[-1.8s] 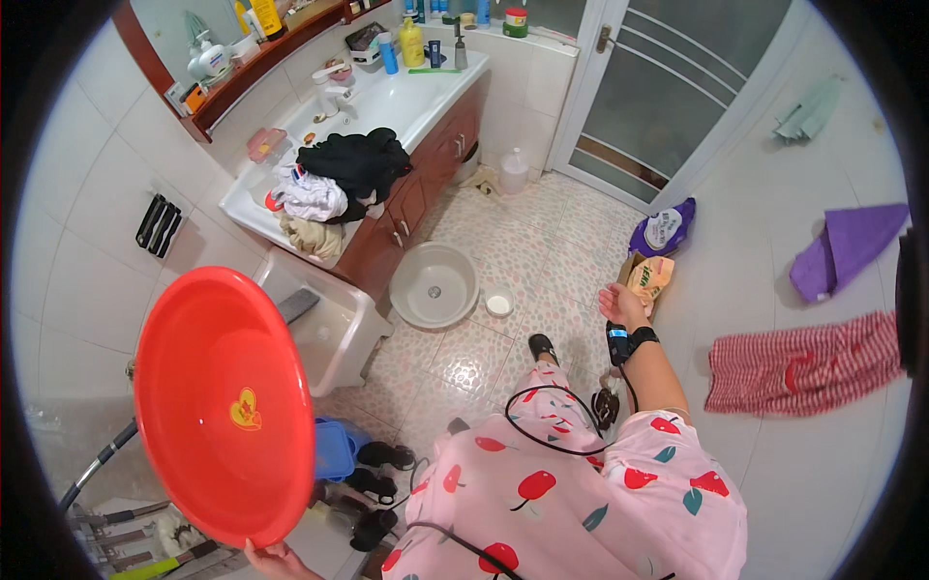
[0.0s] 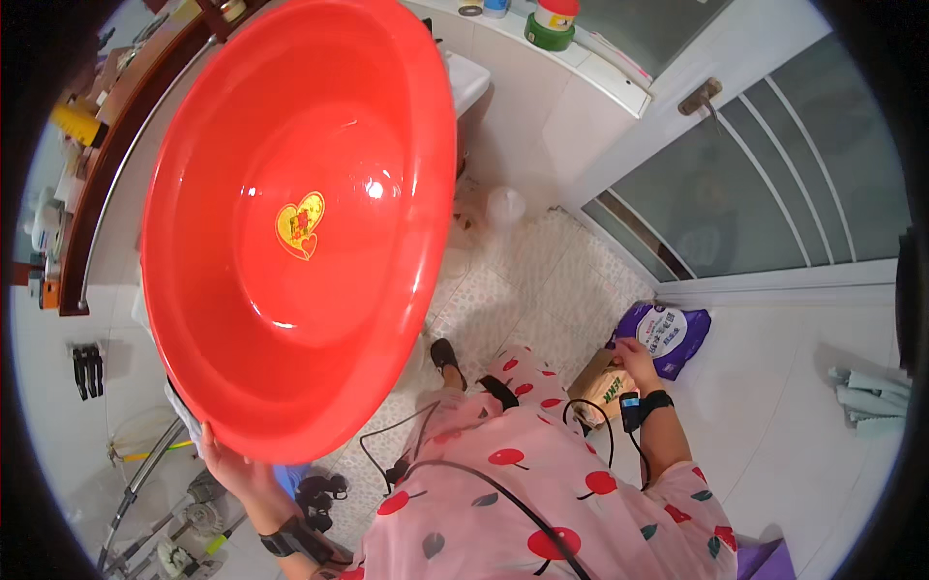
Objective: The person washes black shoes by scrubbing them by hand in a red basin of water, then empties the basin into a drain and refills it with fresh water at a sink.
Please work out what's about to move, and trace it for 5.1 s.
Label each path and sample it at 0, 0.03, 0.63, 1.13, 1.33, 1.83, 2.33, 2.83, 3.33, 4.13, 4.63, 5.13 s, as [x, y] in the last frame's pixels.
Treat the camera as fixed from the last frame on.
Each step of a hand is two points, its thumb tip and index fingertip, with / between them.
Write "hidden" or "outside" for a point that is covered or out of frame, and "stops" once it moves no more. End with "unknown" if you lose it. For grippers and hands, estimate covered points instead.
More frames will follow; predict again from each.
red plastic basin: [298, 225] [297, 222] [332, 204] [313, 234] [292, 244] [201, 234] [203, 225] [234, 198] [249, 206] [270, 200] stops
white faucet lever: [195, 138] [195, 138] [195, 138] [195, 138] [195, 138] [195, 138] [195, 138] [195, 138] [187, 139] [173, 154] stops
black garment: [197, 387] [197, 387] [197, 387] [197, 387] [197, 387] [197, 387] [197, 387] [197, 387] [197, 387] [242, 357] stops
left hand: [204, 424]/[210, 402] [203, 419]/[210, 396] [271, 426]/[276, 398] [284, 446]/[286, 425] [250, 450]/[251, 427] [172, 338]/[206, 321] [219, 256]/[244, 234] [258, 270]/[277, 254] [288, 235]/[316, 227] [311, 280]/[305, 277] [301, 284]/[291, 280] [296, 286]/[289, 284]
right hand: [618, 344]/[615, 343] [619, 343]/[616, 341] [627, 233]/[625, 237] [620, 223]/[618, 229] [608, 215]/[607, 219] [521, 177]/[523, 183] [500, 65]/[515, 85] [230, 106]/[242, 112] [202, 87]/[204, 107] [355, 151]/[332, 152] [385, 164]/[349, 151] [380, 167]/[349, 153]

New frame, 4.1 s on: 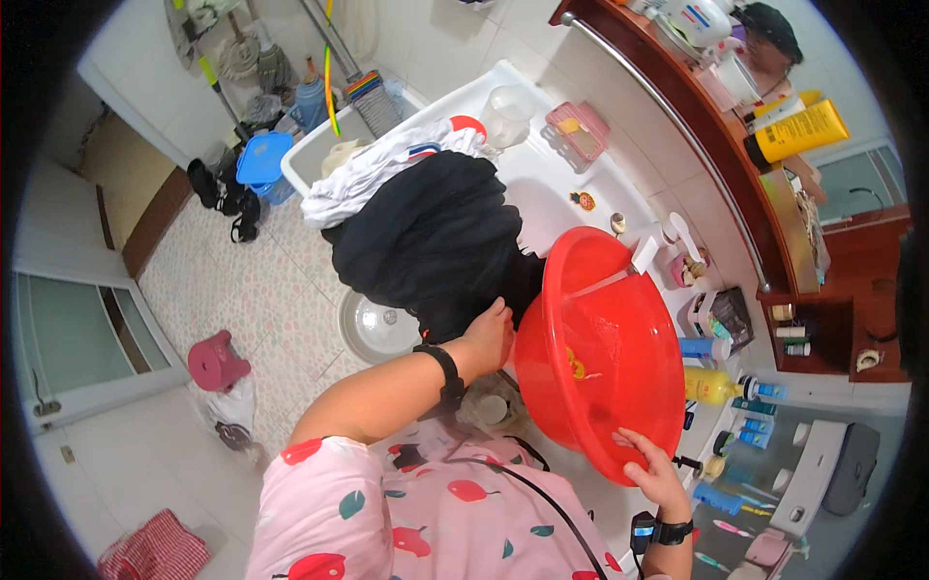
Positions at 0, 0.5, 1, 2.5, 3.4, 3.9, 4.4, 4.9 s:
red plastic basin: [601, 352] [606, 353] [604, 351] [615, 358] [609, 379] [603, 418] [555, 504] [411, 523]
left hand: [501, 349]/[503, 334] [496, 327]/[499, 307] [496, 322]/[497, 307] [537, 342]/[526, 300] [540, 302]/[547, 281] [528, 318]/[538, 300] [468, 499]/[492, 442] [255, 524]/[237, 471]
right hand: [621, 470]/[624, 433] [603, 486]/[619, 444] [602, 486]/[618, 445] [653, 294]/[675, 268] [666, 453]/[673, 446] [668, 487]/[673, 477] [617, 549]/[630, 531] [551, 552]/[559, 529]

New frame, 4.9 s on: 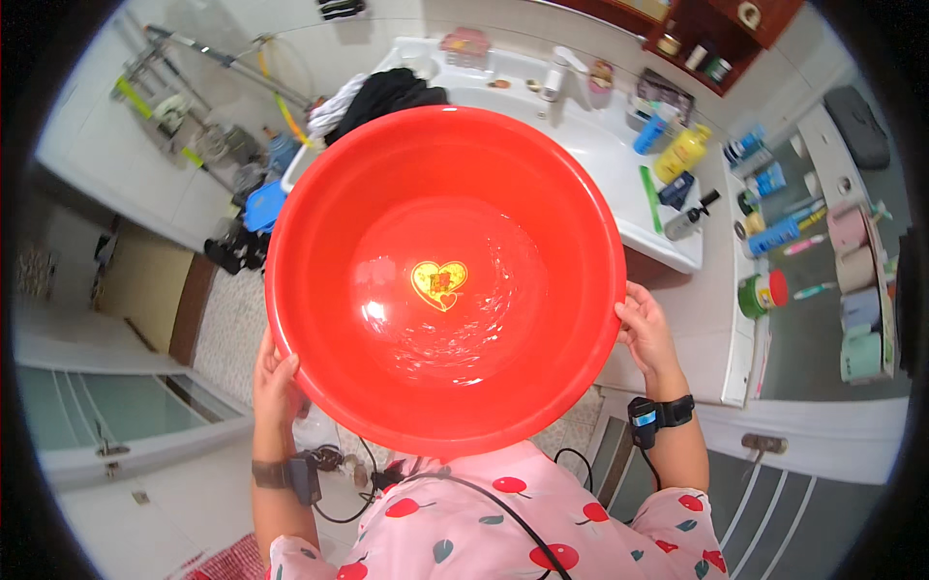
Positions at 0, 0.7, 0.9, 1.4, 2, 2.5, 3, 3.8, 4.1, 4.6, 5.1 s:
red plastic basin: [444, 280] [228, 330] [206, 320] [201, 260] [210, 210] [230, 213] [252, 179] [272, 155] [263, 159] [274, 121] [281, 103]
left hand: [300, 356]/[284, 311] [179, 430]/[173, 408] [156, 395]/[155, 377] [156, 342]/[166, 332] [187, 281]/[187, 280] [175, 263]/[179, 260] [203, 179]/[206, 184] [241, 126]/[251, 129] [236, 125]/[244, 127] [243, 88]/[252, 76] [253, 81]/[260, 64]
right hand: [620, 303]/[615, 285] [330, 241]/[329, 241] [272, 244]/[278, 250] [266, 270]/[268, 262] [249, 200]/[256, 206] [287, 204]/[294, 207] [296, 195]/[296, 198] [293, 161]/[290, 162] [290, 174]/[287, 176] [304, 201]/[301, 197] [291, 189]/[287, 187]

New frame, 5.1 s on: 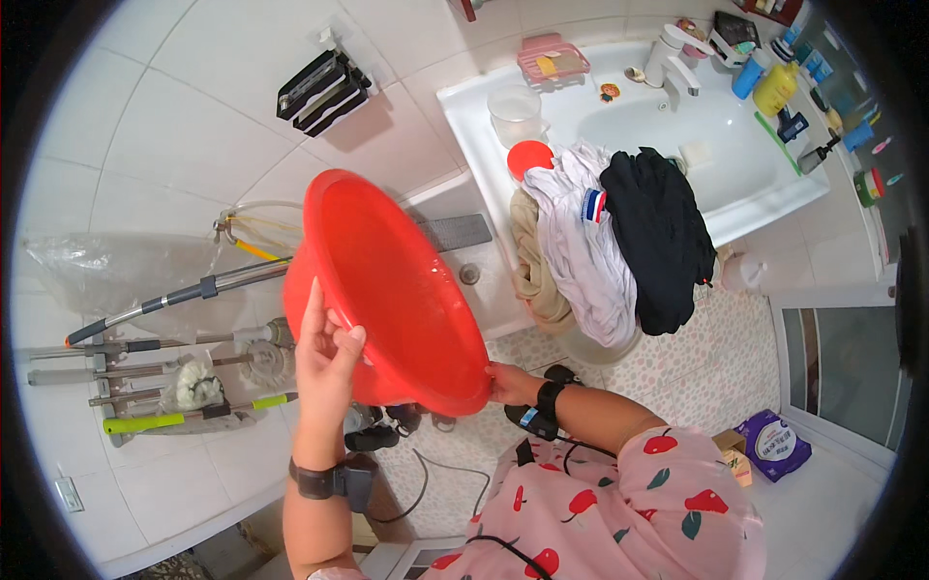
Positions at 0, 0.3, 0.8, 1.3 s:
red plastic basin: [386, 297] [381, 308] [380, 358] [402, 505]
left hand: [356, 330]/[316, 285] [359, 337]/[315, 290] [324, 425]/[294, 397] outside
right hand: [478, 368]/[464, 366] [477, 380]/[465, 379] [498, 366]/[488, 370] [520, 437]/[503, 426]

